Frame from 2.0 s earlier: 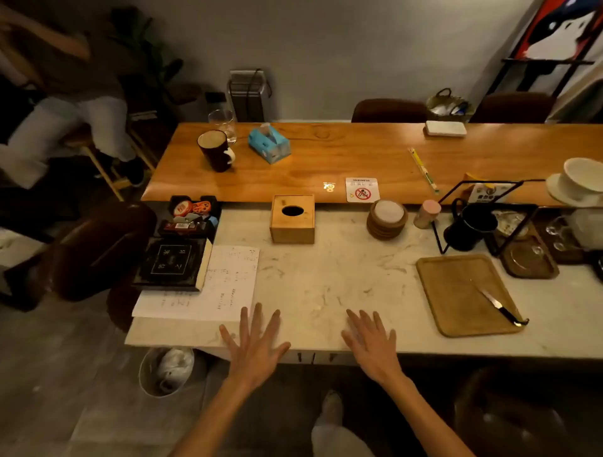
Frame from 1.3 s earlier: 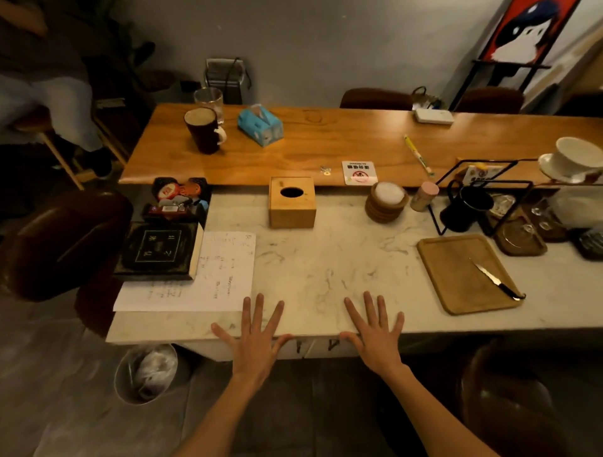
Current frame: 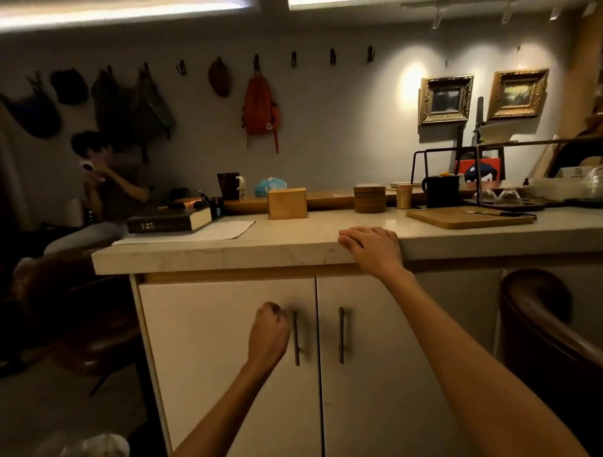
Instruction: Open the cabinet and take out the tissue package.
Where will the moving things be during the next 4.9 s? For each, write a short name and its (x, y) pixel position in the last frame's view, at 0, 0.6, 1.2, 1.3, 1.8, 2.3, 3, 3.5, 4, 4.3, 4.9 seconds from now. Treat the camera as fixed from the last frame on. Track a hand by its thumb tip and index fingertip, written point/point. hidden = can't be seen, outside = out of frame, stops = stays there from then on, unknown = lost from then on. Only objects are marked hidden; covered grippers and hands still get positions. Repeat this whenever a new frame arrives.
white cabinet door: (234, 367) (220, 405) outside outside outside outside outside outside outside outside (226, 381)
clear plastic bag: hidden hidden (229, 361) (229, 361) (229, 361) (229, 361) (207, 387) (227, 415) (243, 411) (316, 407) (403, 418)
stack of white tissues: hidden hidden (229, 361) (229, 361) (229, 361) (229, 361) (207, 391) (216, 400) (232, 392) (302, 388) (391, 392)
left hand: (281, 311)/(279, 308) (259, 350)/(272, 366) (21, 394)/(35, 415) (31, 398)/(27, 414) (134, 316)/(110, 307) (134, 317)/(105, 314) (136, 310)/(106, 312) (124, 325)/(105, 311) (120, 360)/(123, 368) (168, 411)/(172, 379) (299, 330)/(264, 304)
right hand: (342, 239)/(340, 231) (298, 311)/(295, 289) outside/(21, 434) outside/(39, 439) (229, 349)/(227, 318) (214, 376)/(224, 340) (208, 426)/(204, 380) (217, 412)/(223, 389) (227, 414)/(234, 386) (300, 416)/(306, 374) (386, 410)/(403, 383)

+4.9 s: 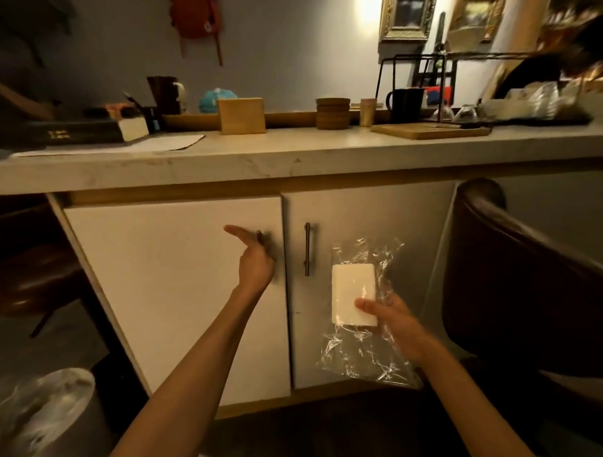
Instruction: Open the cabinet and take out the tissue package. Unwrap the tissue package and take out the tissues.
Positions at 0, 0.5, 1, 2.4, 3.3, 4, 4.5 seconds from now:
clear plastic bag: (365, 313) (352, 309) (231, 353) outside (255, 36) (243, 52) (238, 48)
stack of white tissues: (354, 294) (340, 292) (217, 332) outside (281, 58) (242, 70) (244, 67)
left hand: (266, 248)/(226, 223) (266, 252)/(229, 226) (199, 341)/(205, 327) outside outside (241, 3)/(257, 9) outside/(211, 3)
right hand: (354, 305)/(366, 284) (339, 300)/(350, 283) (224, 333)/(219, 336) outside (270, 5)/(272, 29) outside outside

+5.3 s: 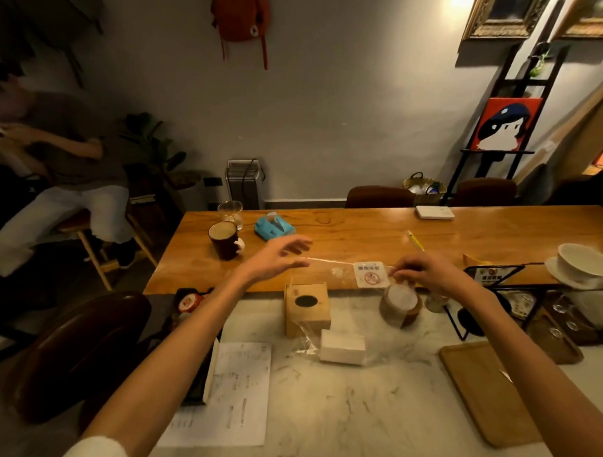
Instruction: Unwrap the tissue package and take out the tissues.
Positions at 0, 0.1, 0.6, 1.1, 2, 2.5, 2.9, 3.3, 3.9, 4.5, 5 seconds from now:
clear plastic bag: (344, 314) (347, 311) (360, 317) (350, 314) (348, 314) (344, 322) (344, 313) (350, 319) (346, 312) (353, 323) (349, 330)
stack of white tissues: (342, 347) (343, 347) (355, 342) (344, 347) (340, 351) (336, 355) (337, 351) (341, 353) (349, 351) (359, 356) (357, 356)
left hand: (311, 262)/(315, 243) (311, 260)/(317, 255) (319, 266)/(323, 273) (313, 270)/(317, 271) (302, 284)/(311, 276) (304, 280)/(311, 269) (311, 273)/(321, 236) (341, 260)/(345, 259) (386, 253)/(386, 242) (367, 270)/(357, 270) (367, 276)/(358, 274)
right hand: (397, 278)/(390, 276) (402, 279)/(395, 277) (381, 277)/(376, 257) (331, 259)/(327, 252) (305, 287)/(309, 276) (334, 243)/(333, 231) (370, 297)/(378, 279) (375, 295)/(373, 289) (365, 286)/(365, 285) (405, 321)/(394, 305) (379, 325)/(379, 307)

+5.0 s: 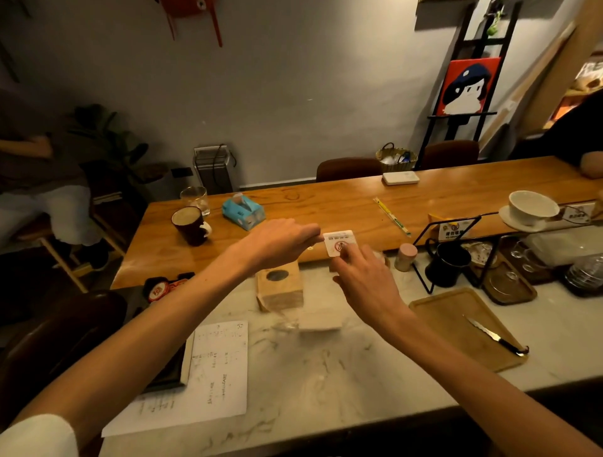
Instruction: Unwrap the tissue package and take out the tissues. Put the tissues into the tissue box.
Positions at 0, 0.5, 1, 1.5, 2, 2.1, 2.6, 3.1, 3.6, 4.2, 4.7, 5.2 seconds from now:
clear plastic bag: (311, 292) (323, 325) (336, 344) (357, 349) (350, 351) (344, 342) (222, 330) (175, 306) (174, 338) (181, 332) stops
stack of white tissues: (319, 316) (317, 318) (321, 324) (322, 341) (313, 341) (305, 339) (317, 250) (354, 298) (353, 333) (352, 330) (351, 325) (351, 325)
wooden tissue box with hinged lid: (280, 285) (280, 285) (280, 285) (280, 285) (280, 285) (280, 285) (280, 285) (280, 285) (280, 285) (280, 285) (278, 281) (290, 331)
left hand: (323, 238)/(315, 237) (328, 280)/(317, 278) (350, 286)/(332, 288) (353, 295)/(344, 288) (344, 299)/(330, 297) (338, 293)/(325, 293) (260, 253)/(264, 260) (109, 359)/(127, 360) (165, 415)/(168, 411) (236, 400)/(233, 401) (262, 276)/(260, 282) (270, 340)/(267, 327)
right hand: (341, 285)/(338, 267) (376, 401)/(364, 380) (338, 353)/(331, 347) (324, 338)/(321, 322) (319, 337)/(318, 326) (314, 340)/(313, 327) (330, 267)/(317, 245) (359, 306)/(357, 297) (359, 341)/(361, 336) (355, 330)/(373, 313) (302, 267)/(295, 274) (309, 329)/(316, 327)

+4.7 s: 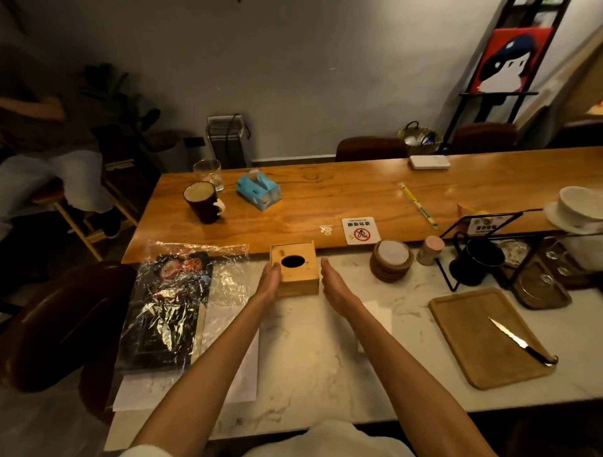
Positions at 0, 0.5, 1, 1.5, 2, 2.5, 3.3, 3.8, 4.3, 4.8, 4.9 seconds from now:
stack of white tissues: (377, 323) (377, 323) (377, 323) (377, 323) (377, 323) (387, 328) (396, 349) (405, 350) (403, 350) (397, 345) (387, 349)
wooden tissue box with hinged lid: (294, 269) (305, 323) (307, 341) (307, 345) (311, 341) stops
left hand: (277, 262)/(274, 266) (284, 330)/(280, 316) (283, 356)/(282, 335) (280, 360)/(280, 340) (360, 329)/(359, 317) (373, 323)/(364, 307) (394, 354)/(389, 331) (382, 364)/(376, 329) (383, 364)/(373, 324) (378, 364)/(384, 312) (353, 349)/(366, 306)
right hand: (321, 257)/(312, 262) (327, 324)/(332, 320) (314, 380)/(310, 344) (317, 299)/(310, 291) (407, 316)/(407, 312) (391, 327)/(387, 319) (398, 361)/(384, 337) (406, 365)/(422, 336) (399, 363)/(422, 333) (391, 362)/(386, 311) (392, 354)/(382, 311)

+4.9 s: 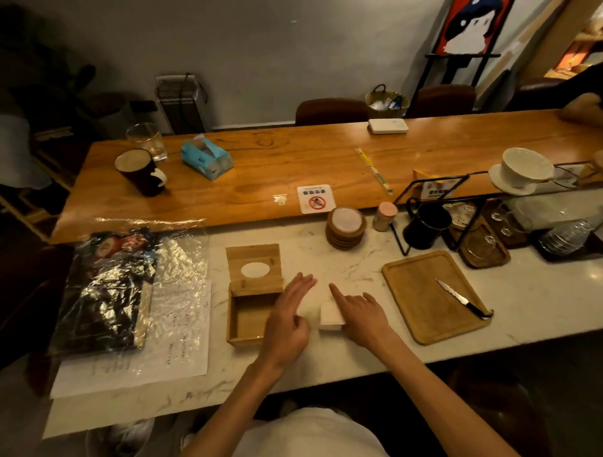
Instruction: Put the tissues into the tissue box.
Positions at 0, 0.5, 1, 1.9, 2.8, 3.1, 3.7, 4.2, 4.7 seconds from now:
stack of white tissues: (333, 316) (339, 298) (287, 282) (248, 320) (251, 320) (252, 321) (265, 319) stops
left hand: (300, 318)/(312, 275) (233, 301)/(231, 284) (234, 313)/(227, 292) (235, 312)/(228, 293) (238, 317)/(229, 296) (238, 318)/(231, 297) (244, 319)/(253, 306) (241, 332)/(241, 331) (247, 333)/(248, 304)
right hand: (344, 319)/(335, 278) (343, 304)/(335, 297) (293, 285)/(291, 264) (260, 320)/(256, 312) (257, 322)/(254, 308) (248, 326)/(254, 307) (278, 322)/(282, 300) (286, 329)/(290, 315) (276, 323)/(282, 301)

